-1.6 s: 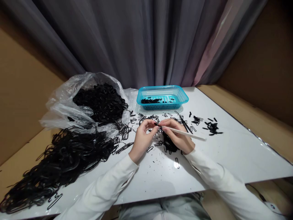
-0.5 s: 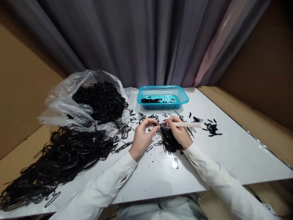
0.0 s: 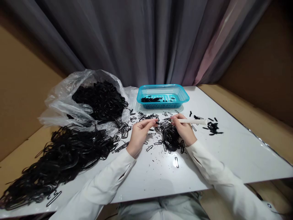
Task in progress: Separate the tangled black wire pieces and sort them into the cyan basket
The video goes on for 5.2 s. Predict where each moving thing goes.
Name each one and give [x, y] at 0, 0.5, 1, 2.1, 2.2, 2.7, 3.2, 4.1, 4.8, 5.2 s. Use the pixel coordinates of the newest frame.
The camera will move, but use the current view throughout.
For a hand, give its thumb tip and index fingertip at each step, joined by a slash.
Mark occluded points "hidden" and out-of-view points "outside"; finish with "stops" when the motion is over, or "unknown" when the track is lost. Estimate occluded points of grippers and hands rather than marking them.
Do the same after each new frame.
white pen-shaped tool: [189, 121] [188, 121] [187, 120] [183, 125] [183, 127] [184, 129] [185, 132] [187, 125] [187, 128] [185, 129]
small tangle of black wire loops: [157, 122] [153, 127] [164, 133] [158, 125] [158, 124] stops
left hand: [156, 121]/[157, 119] [153, 129]/[155, 127] [166, 136]/[164, 137] [161, 127]/[159, 131] [161, 128]/[159, 130] [162, 127]/[159, 130] [163, 127]/[162, 128] [159, 125]/[158, 125] stops
right hand: [172, 116]/[171, 120] [170, 117]/[170, 121] [169, 119]/[168, 122] [165, 123]/[162, 125] [164, 124]/[162, 125] [165, 125]/[162, 125] [166, 125]/[163, 124] [169, 120]/[164, 122] [166, 123]/[163, 124] [166, 123]/[162, 125]

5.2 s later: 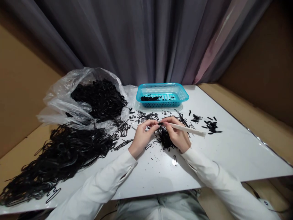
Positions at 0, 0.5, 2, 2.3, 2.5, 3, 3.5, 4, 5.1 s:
white pen-shaped tool: [185, 128] [187, 128] [178, 137] [180, 126] [186, 123] [190, 122] [182, 123] [186, 122] [188, 121]
small tangle of black wire loops: [160, 123] [161, 122] [159, 124] [156, 120] [155, 118] [156, 120] [156, 127] [161, 126] [162, 126]
left hand: [159, 125]/[159, 124] [159, 124]/[159, 122] [155, 122]/[157, 124] [154, 120]/[155, 122] [153, 118]/[154, 121] [154, 120]/[156, 121] [156, 128]/[156, 130] unknown
right hand: [165, 122]/[162, 123] [167, 121]/[163, 122] [165, 125]/[161, 125] [171, 120]/[169, 122] [174, 117]/[173, 120] [172, 116]/[168, 119] [165, 126]/[166, 129] [167, 123]/[167, 126] [169, 120]/[168, 123]

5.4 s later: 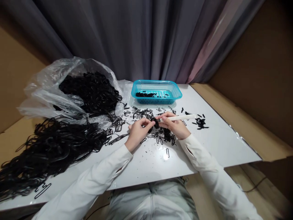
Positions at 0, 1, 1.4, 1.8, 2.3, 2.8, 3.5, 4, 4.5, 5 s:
white pen-shaped tool: [179, 117] [176, 123] [176, 125] [175, 128] [177, 126] [175, 132] [180, 126] [173, 129] [169, 137] [169, 138]
small tangle of black wire loops: [156, 123] [155, 122] [155, 121] [154, 123] [155, 123] [152, 122] [153, 123] [152, 126] [149, 124] [148, 122]
right hand: [162, 117]/[160, 119] [158, 120]/[156, 121] [159, 120]/[156, 121] [159, 120]/[156, 122] [161, 119]/[158, 120] [158, 123]/[155, 124] [161, 120]/[159, 123] [157, 123]/[154, 124] [155, 127]/[152, 131] [154, 128]/[152, 134]

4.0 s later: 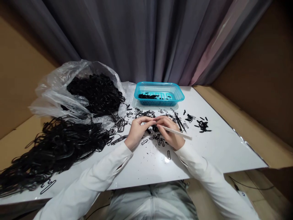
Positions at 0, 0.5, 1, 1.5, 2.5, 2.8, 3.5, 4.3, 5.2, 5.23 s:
white pen-shaped tool: [175, 131] [170, 139] [170, 140] [180, 123] [177, 128] [174, 133] [171, 131] [176, 130] [175, 125] [175, 124]
small tangle of black wire loops: [154, 127] [151, 126] [150, 124] [154, 125] [154, 126] [154, 128] [157, 129] [156, 127] [160, 125] [159, 124]
left hand: [156, 121]/[156, 120] [153, 118]/[152, 117] [148, 114]/[148, 115] [153, 117]/[153, 116] [155, 121]/[154, 120] [155, 122]/[155, 121] [156, 123]/[157, 123] stops
right hand: [159, 125]/[156, 126] [157, 129]/[154, 133] [156, 130]/[154, 135] [162, 120]/[159, 123] [159, 123]/[157, 124] [158, 124]/[156, 125] [161, 122]/[159, 125] [160, 122]/[158, 124] [162, 116]/[163, 114] [162, 116]/[162, 115]

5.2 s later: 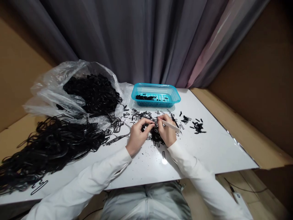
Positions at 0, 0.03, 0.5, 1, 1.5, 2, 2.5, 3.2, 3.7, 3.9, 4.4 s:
white pen-shaped tool: [170, 125] [170, 125] [172, 123] [172, 126] [172, 127] [180, 121] [169, 124] [170, 123] [167, 125] [167, 124] [172, 122]
small tangle of black wire loops: [155, 125] [154, 125] [149, 123] [150, 123] [155, 125] [149, 121] [144, 129] [151, 130] [152, 130] [152, 130] [152, 125]
left hand: [154, 124]/[154, 125] [153, 123]/[153, 123] [149, 120]/[150, 120] [149, 120]/[150, 120] [151, 123]/[151, 125] [146, 118]/[150, 119] [143, 122]/[142, 127] [151, 131]/[151, 134] [150, 130]/[152, 133] [150, 130]/[152, 133] [151, 126]/[150, 128]
right hand: [158, 117]/[158, 115] [158, 117]/[158, 116] [156, 118]/[152, 120] [155, 121]/[153, 122] [158, 119]/[158, 117] [165, 114]/[167, 111] [153, 128]/[153, 127] [153, 127]/[152, 125] [153, 128]/[152, 126] [153, 127]/[152, 126] [156, 121]/[155, 124]

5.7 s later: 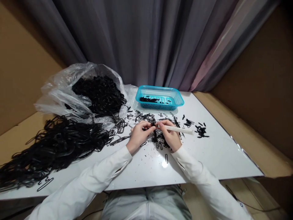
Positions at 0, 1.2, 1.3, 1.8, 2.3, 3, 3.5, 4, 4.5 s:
white pen-shaped tool: [176, 129] [173, 130] [180, 130] [180, 130] [179, 130] [176, 132] [178, 131] [182, 126] [182, 129]

